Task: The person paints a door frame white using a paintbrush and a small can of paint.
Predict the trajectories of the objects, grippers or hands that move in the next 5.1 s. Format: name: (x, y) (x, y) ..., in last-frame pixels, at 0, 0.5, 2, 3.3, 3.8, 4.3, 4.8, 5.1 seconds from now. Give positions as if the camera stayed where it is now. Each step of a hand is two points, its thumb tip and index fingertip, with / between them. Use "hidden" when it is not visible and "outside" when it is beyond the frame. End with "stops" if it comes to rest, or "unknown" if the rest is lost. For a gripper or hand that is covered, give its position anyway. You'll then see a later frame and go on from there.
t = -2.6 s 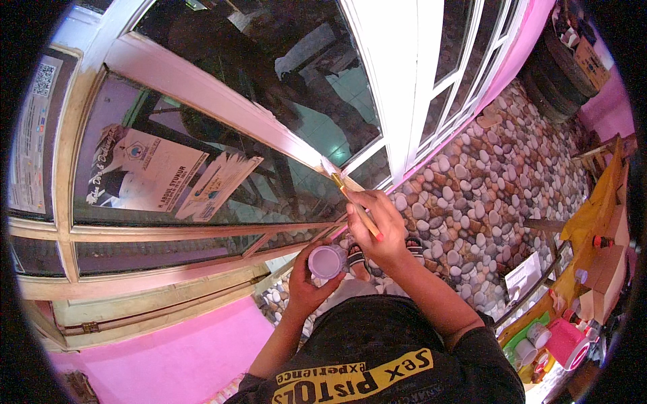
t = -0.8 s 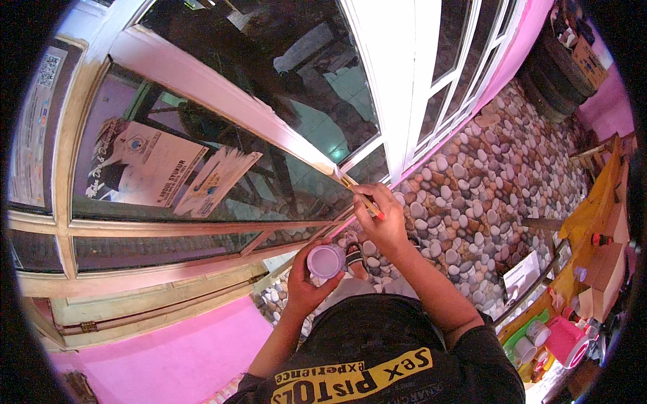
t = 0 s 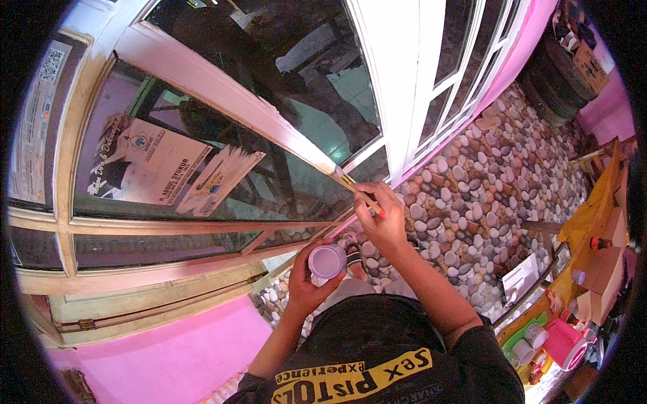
wooden-handled paintbrush: (359, 193) (352, 186) (355, 190) (353, 184) (349, 186) (363, 189) (352, 179) (344, 180)
right hand: (360, 198)/(360, 187) (351, 195)/(351, 180) (352, 197)/(353, 186) (353, 191)/(352, 177) (347, 197)/(346, 180) (362, 192)/(363, 183) (349, 179)/(351, 177) (342, 179)/(342, 175)

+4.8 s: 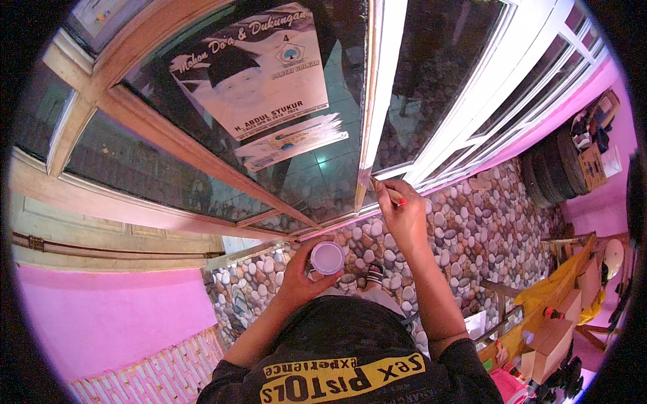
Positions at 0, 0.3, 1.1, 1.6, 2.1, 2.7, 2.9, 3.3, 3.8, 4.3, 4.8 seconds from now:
wooden-handled paintbrush: (384, 190) (383, 187) (384, 208) (381, 193) (390, 185) (378, 196) (379, 191) (392, 189) (392, 218) (425, 230) (411, 248)
small paint can: (327, 259) (326, 258) (324, 258) (321, 258) (323, 260) (319, 264) (318, 265) (320, 262) (321, 262) (340, 252) (369, 241)
right hand: (383, 188)/(382, 187) (383, 186)/(381, 183) (385, 215)/(384, 204) (379, 201)/(380, 187) (387, 198)/(388, 177) (377, 203)/(378, 192) (377, 199)/(376, 186) (390, 199)/(389, 182) (391, 223)/(392, 210) (426, 236)/(431, 229) (408, 252)/(413, 243)

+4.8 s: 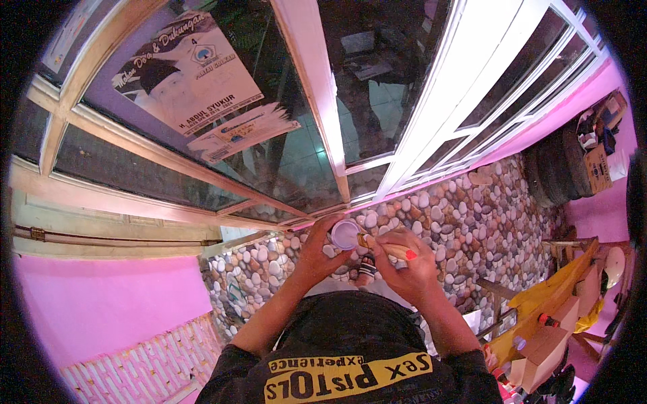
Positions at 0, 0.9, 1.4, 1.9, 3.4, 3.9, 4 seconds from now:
wooden-handled paintbrush: (380, 245) (402, 237) (406, 233) (389, 214) (356, 204) stops
small paint can: (345, 234) (357, 233) (355, 231) (328, 243) (319, 245) stops
left hand: (351, 252)/(340, 216) (364, 249)/(354, 215) (365, 248)/(352, 215) (341, 255)/(324, 228) (331, 259)/(314, 230) stops
right hand: (378, 248)/(382, 240) (403, 238)/(404, 235) (417, 231)/(415, 229) (398, 219)/(395, 214) (357, 218)/(362, 205) stops

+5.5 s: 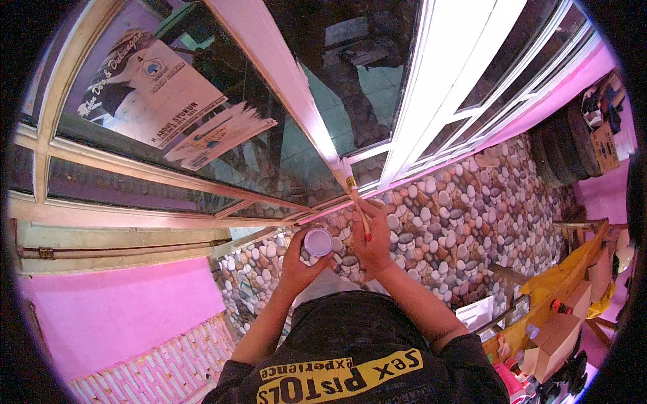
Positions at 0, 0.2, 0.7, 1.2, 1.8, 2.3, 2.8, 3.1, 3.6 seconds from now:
wooden-handled paintbrush: (357, 201) (353, 199) (359, 199) (360, 197) (367, 190) (381, 184) (356, 193) (356, 195) (374, 187)
right hand: (354, 216)/(358, 197) (353, 214)/(357, 194) (363, 213)/(363, 204) (364, 208)/(367, 198) (370, 203)/(371, 195) (384, 196)/(383, 190) (360, 204)/(363, 195) (359, 208)/(361, 197) (379, 207)/(383, 192)

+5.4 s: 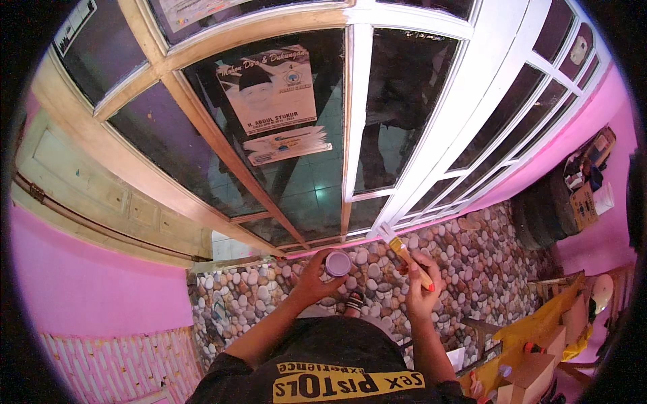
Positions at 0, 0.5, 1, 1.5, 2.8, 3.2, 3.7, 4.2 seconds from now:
wooden-handled paintbrush: (406, 257) (351, 279) (343, 265) (367, 261) (387, 228) (367, 216) (365, 201) (360, 203)
small paint can: (337, 265) (326, 256) (332, 255) (347, 253) (326, 245) (321, 248) (318, 249) (317, 251)
left hand: (347, 279)/(336, 250) (331, 273)/(324, 240) (336, 272)/(329, 239) (354, 268)/(342, 236) (331, 263)/(328, 230) (327, 265)/(322, 233) (322, 265)/(315, 233) (322, 267)/(316, 236)
right hand: (412, 265)/(413, 258) (353, 281)/(358, 274) (340, 268)/(345, 261) (365, 262)/(368, 255) (399, 241)/(399, 228) (372, 227)/(375, 214) (369, 209)/(371, 199) (363, 211)/(366, 202)

